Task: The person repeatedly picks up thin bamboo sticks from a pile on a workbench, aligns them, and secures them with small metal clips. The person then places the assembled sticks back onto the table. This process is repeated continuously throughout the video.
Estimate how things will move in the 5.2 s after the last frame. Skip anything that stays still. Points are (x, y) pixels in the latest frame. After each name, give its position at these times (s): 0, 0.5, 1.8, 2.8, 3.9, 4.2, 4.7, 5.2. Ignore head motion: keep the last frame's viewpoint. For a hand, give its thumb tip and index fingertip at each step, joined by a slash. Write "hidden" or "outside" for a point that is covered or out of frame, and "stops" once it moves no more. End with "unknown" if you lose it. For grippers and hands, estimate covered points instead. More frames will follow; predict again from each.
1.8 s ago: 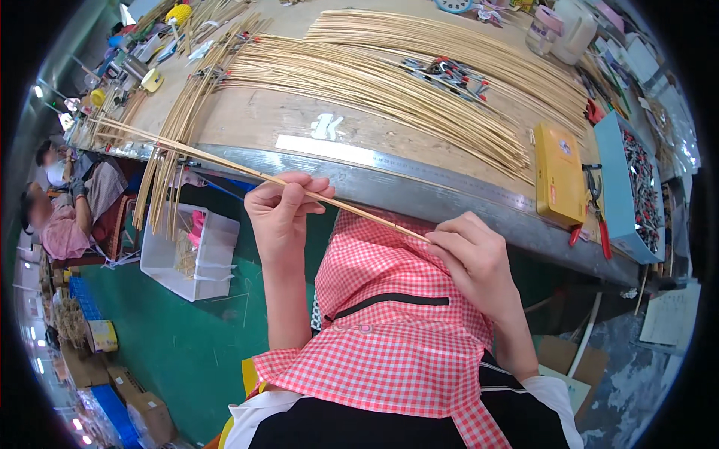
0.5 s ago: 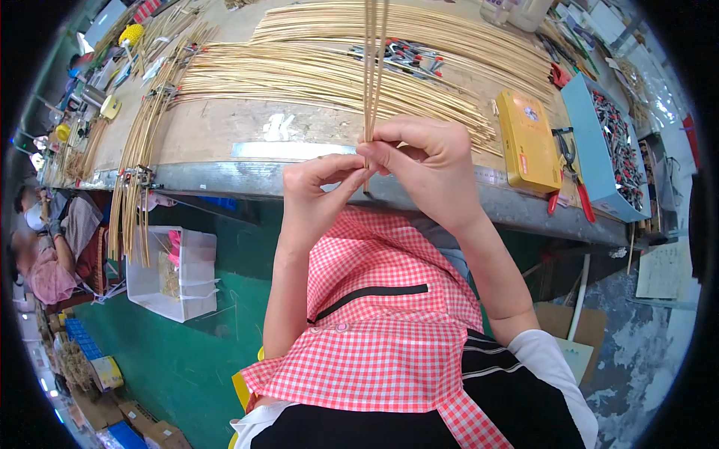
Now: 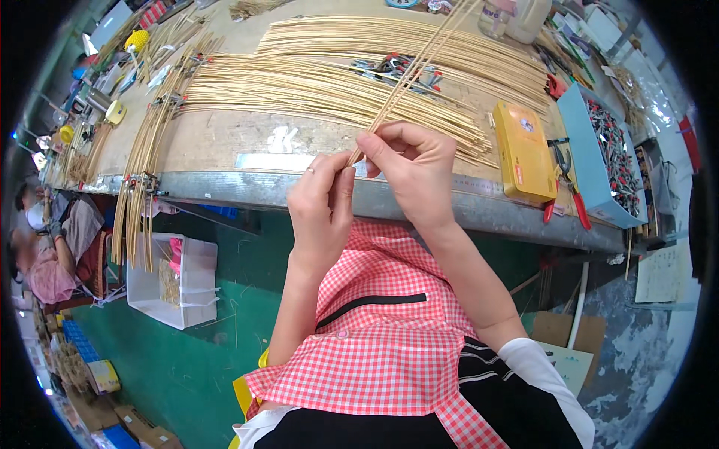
bundle of thin bamboo sticks: (395, 92) (340, 93) (419, 106) (430, 115) (442, 154) (426, 154) (416, 183) (419, 189)
small metal spring clip: hidden hidden (411, 163) (398, 172) (337, 240) hidden hidden hidden
left hand: (350, 169)/(349, 157) (304, 180)/(312, 181) (357, 203)/(365, 205) (362, 207)/(370, 208) (318, 211)/(321, 184) (347, 222)/(347, 207) stops
right hand: (362, 138)/(360, 141) (410, 76)/(411, 70) (416, 174)/(403, 153) (403, 186)/(394, 167) (381, 189)/(372, 182) (330, 239)/(321, 233) (422, 177)/(414, 171) (396, 197)/(387, 195)

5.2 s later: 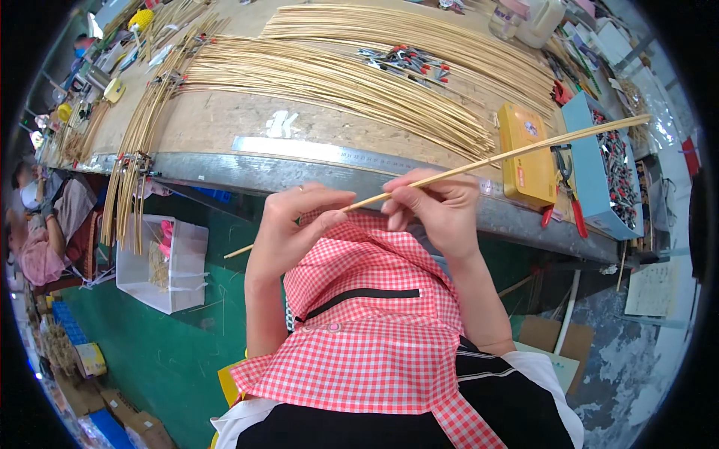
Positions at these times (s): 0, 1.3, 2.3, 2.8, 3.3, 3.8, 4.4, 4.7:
bundle of thin bamboo sticks: (421, 183) (381, 141) (402, 170) (431, 187) (403, 188) (392, 212) (387, 217) (392, 228)
small metal spring clip: hidden (384, 173) (374, 199) (380, 231) hidden hidden hidden hidden
left hand: (344, 207)/(347, 197) (327, 187)/(332, 185) (353, 198)/(352, 193) (329, 193)/(344, 193) (360, 215)/(357, 205) (356, 228)/(357, 217) (367, 227)/(370, 219) (376, 236)/(381, 237)
right hand: (397, 189)/(388, 187) (393, 179)/(369, 163) (384, 205)/(367, 193) (427, 189)/(416, 181) (365, 224)/(360, 214) (429, 199)/(424, 189) (407, 210)/(400, 206) (406, 226)/(401, 219)

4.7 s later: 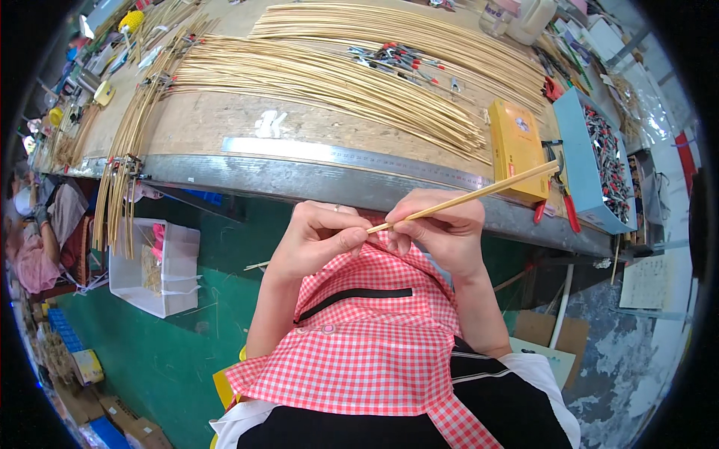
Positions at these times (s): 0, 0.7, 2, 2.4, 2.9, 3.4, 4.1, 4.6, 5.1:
bundle of thin bamboo sticks: (382, 227) (343, 177) (350, 198) (351, 197) (389, 202) (363, 175) (135, 118) hidden hidden
small metal spring clip: hidden hidden hidden hidden (348, 225) (290, 203) hidden hidden hidden
small metal spring clip: hidden (424, 71) (366, 199) (364, 201) (509, 196) (505, 192) hidden hidden hidden
left hand: (366, 235)/(371, 236) (317, 199)/(322, 202) (341, 203)/(342, 194) (341, 203)/(342, 195) (295, 197)/(303, 175) (226, 195)/(225, 185) (99, 195)/(95, 193) (146, 193)/(144, 180) (235, 179)/(237, 164)
right hand: (396, 224)/(391, 217) (428, 74)/(431, 72) (377, 205)/(368, 190) (373, 209)/(366, 191) (534, 166)/(523, 166) (606, 196)/(600, 182) (560, 160)/(550, 148) (482, 84)/(482, 81) (483, 80)/(483, 79)

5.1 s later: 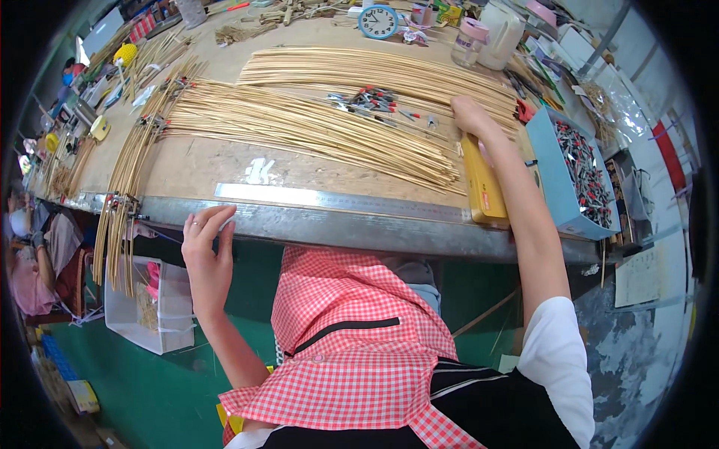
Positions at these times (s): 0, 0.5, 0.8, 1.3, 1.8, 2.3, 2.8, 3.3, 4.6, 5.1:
bundle of thin bamboo sticks: hidden hidden hidden hidden hidden hidden (364, 59) (428, 15) (237, 224) (238, 225)
left hand: (230, 224)/(231, 210) (241, 226)/(245, 212) (246, 227)/(250, 213) (253, 229)/(257, 215) (254, 228)/(258, 214) (263, 228)/(265, 217) (263, 229)/(264, 217) (268, 229)/(271, 215) (237, 221)/(247, 217) (234, 224)/(245, 218)
right hand: (455, 112)/(455, 112) (414, 118)/(417, 118) (440, 104)/(441, 105) (430, 110)/(430, 111) (460, 92)/(455, 90) (454, 95)/(454, 93) (457, 76)/(454, 74) (534, 88)/(527, 75) (366, 265)/(361, 252) (368, 270)/(357, 256)

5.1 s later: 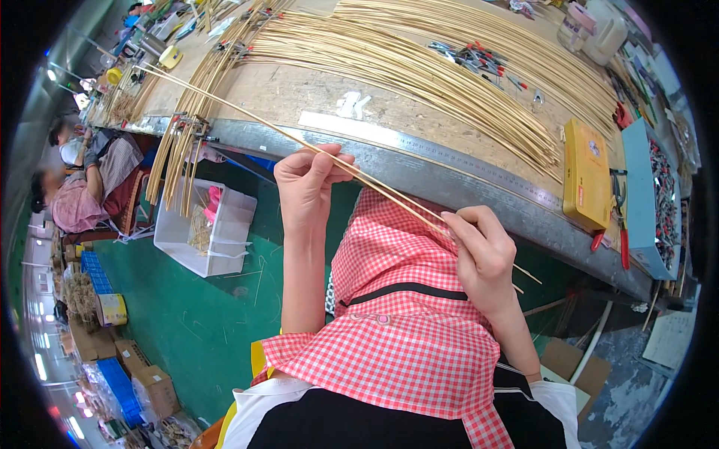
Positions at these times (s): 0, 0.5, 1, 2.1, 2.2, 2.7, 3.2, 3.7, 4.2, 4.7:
bundle of thin bamboo sticks: (326, 155) (327, 157) (332, 158) (336, 159) (325, 147) (321, 150) (315, 150) (437, 126) (501, 110) (501, 114)
left hand: (321, 153)/(333, 149) (321, 154)/(335, 145) (323, 154)/(336, 146) (333, 152)/(345, 153) (337, 152)/(348, 152) (336, 155)/(346, 153) (342, 159)/(351, 161) (422, 198)/(429, 174) (473, 157)/(475, 140) (465, 170)/(465, 158)
right hand: (457, 234)/(451, 216) (469, 228)/(463, 212) (458, 239)/(447, 221) (498, 207)/(498, 204) (478, 228)/(479, 225) (465, 240)/(468, 231) (443, 234)/(446, 230) (453, 184)/(449, 172) (488, 138)/(487, 123) (483, 143)/(484, 141)

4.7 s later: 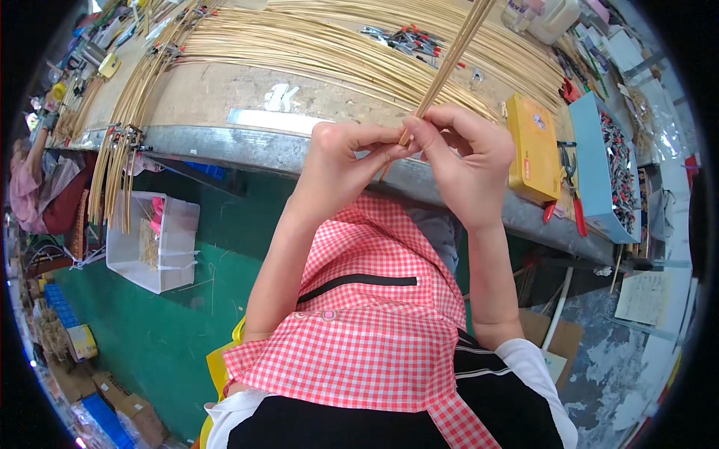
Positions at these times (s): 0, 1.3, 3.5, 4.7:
bundle of thin bamboo sticks: (433, 92) (398, 95) (438, 155) (419, 138)
small metal spring clip: (476, 75) (443, 95) hidden hidden
left hand: (398, 154)/(397, 142) (349, 168)/(360, 180) (361, 201)/(362, 186) (353, 187)/(359, 190)
right hand: (413, 123)/(414, 122) (446, 98)/(437, 93) (424, 170)/(420, 146) (447, 80)/(442, 73)

